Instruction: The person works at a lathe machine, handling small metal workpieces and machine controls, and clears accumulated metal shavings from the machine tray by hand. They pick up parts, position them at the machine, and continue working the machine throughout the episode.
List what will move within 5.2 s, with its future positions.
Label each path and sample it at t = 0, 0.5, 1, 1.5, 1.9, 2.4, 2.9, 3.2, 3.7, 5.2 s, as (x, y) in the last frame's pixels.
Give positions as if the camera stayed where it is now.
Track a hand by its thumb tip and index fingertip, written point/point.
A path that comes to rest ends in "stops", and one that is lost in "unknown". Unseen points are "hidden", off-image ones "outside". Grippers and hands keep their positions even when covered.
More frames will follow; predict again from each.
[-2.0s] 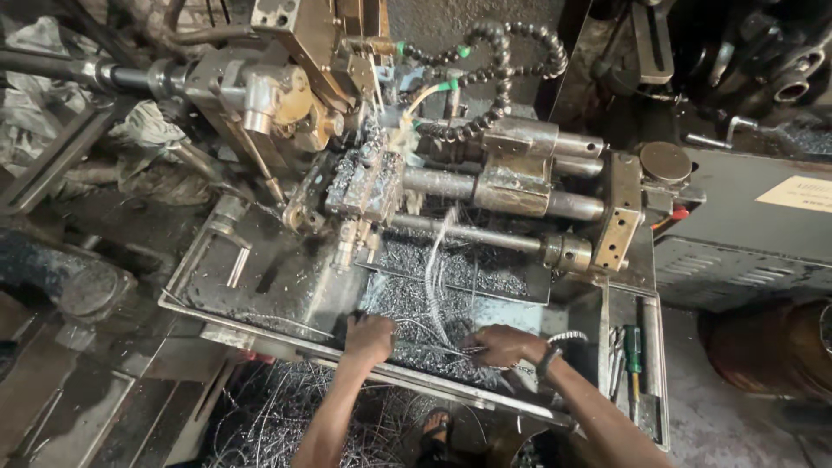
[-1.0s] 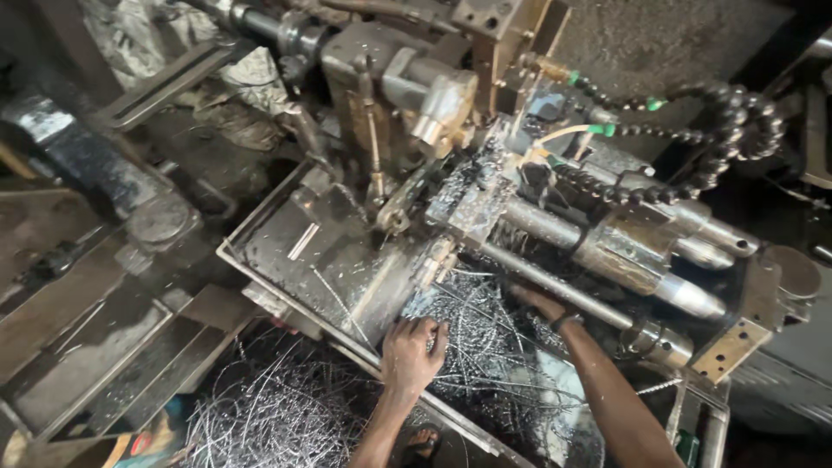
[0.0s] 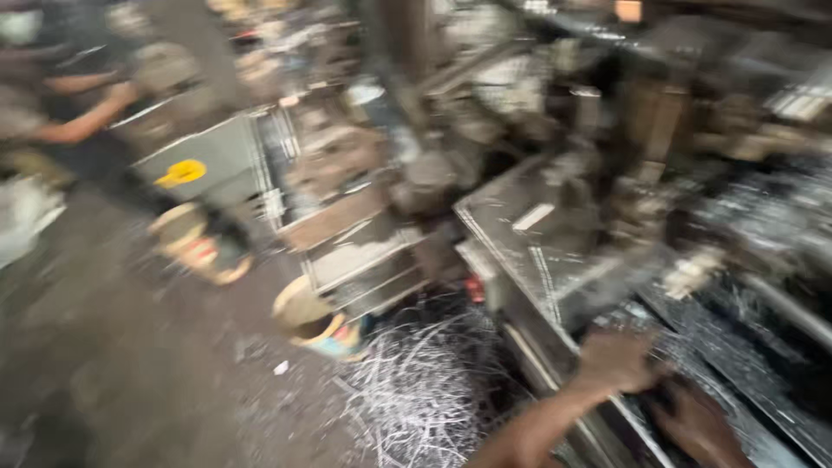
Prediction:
tangle of metal shavings: (672, 397) (682, 394) (643, 398) (651, 408) (647, 416) (645, 414) (638, 409) (627, 394) (643, 390) hidden
left hand: (672, 372)/(654, 336) (682, 368)/(651, 309) (720, 351)/(660, 312) (712, 383)/(663, 356) (694, 392)/(651, 346) (694, 389)/(659, 372) (696, 378)/(683, 376) (675, 347)/(641, 351) (645, 329)/(623, 323) (627, 350)/(635, 337)
right hand: (651, 396)/(660, 367) (702, 394)/(721, 379) (707, 386)/(715, 379) (698, 376)/(702, 373) (685, 384)/(687, 370) (691, 393)/(703, 391) (685, 384)/(688, 386) (674, 358)/(664, 356) (669, 351)/(649, 346) (609, 365)/(640, 343)

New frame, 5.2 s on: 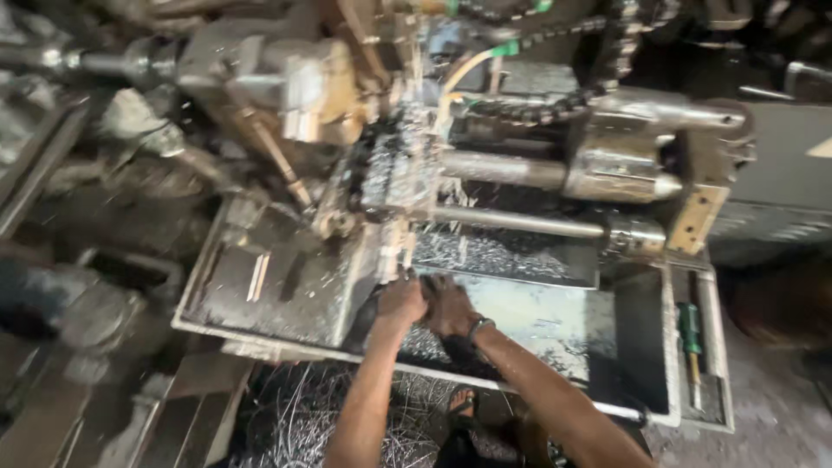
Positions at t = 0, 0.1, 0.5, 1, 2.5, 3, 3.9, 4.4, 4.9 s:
handful of small metal parts: hidden hidden hidden hidden (445, 350) (442, 349) (424, 341) (433, 339) (424, 337)
left hand: (421, 302)/(418, 286) (423, 301)/(419, 272) (452, 327)/(439, 324) (413, 324)/(439, 320) (451, 318)/(451, 318) (443, 308)/(442, 309) (382, 330)/(379, 317) (428, 329)/(422, 315) (416, 330)/(412, 317)
right hand: (420, 323)/(424, 287) (434, 329)/(437, 303) (469, 343)/(472, 341) (488, 356)/(497, 336) (448, 314)/(440, 319) (447, 313)/(442, 326) (433, 305)/(436, 271) (438, 334)/(435, 322) (422, 339)/(411, 328)

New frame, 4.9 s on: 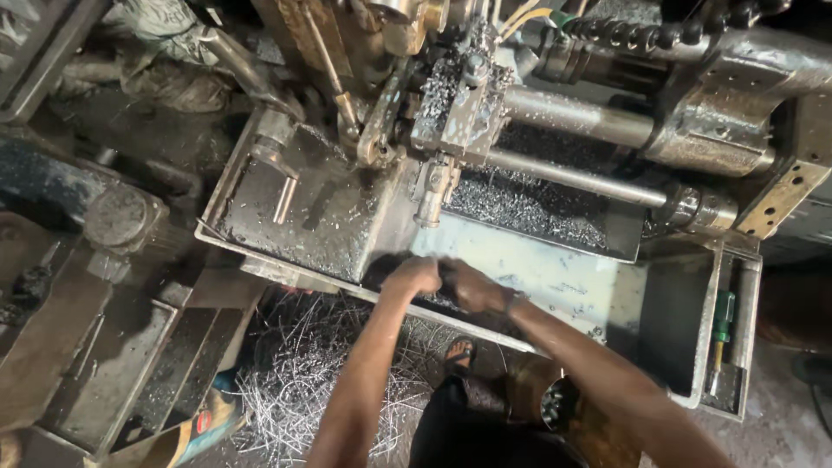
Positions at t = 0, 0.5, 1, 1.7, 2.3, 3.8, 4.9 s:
handful of small metal parts: (443, 285) (454, 293) (442, 291) (409, 268) (457, 289) (668, 340) outside
left hand: (434, 277)/(431, 264) (435, 280)/(430, 270) (443, 276)/(438, 273) (395, 273)/(385, 273) (460, 284)/(456, 267) (637, 328)/(645, 318) outside
right hand: (441, 287)/(431, 274) (474, 293)/(468, 271) (432, 279)/(430, 278) (420, 295)/(395, 263) (510, 86)/(511, 51) (646, 355)/(650, 303) outside

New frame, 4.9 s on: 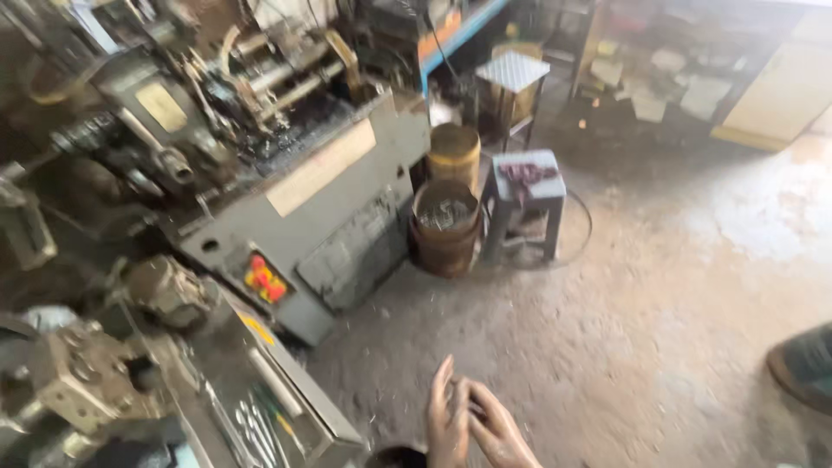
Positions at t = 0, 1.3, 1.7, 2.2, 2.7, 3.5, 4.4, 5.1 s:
left hand: (457, 368)/(445, 346) (325, 134)/(320, 137) (310, 152)/(303, 162) (312, 159)/(305, 169) (306, 169)/(300, 184) (317, 164)/(295, 170) (302, 162)/(294, 180) (299, 161)/(292, 178)
right hand: (461, 408)/(462, 377) (349, 133)/(345, 131) (333, 129)/(336, 129) (336, 138)/(339, 141) (340, 153)/(342, 151) (338, 145)/(344, 145) (336, 136)/(340, 136) (335, 134)/(338, 136)

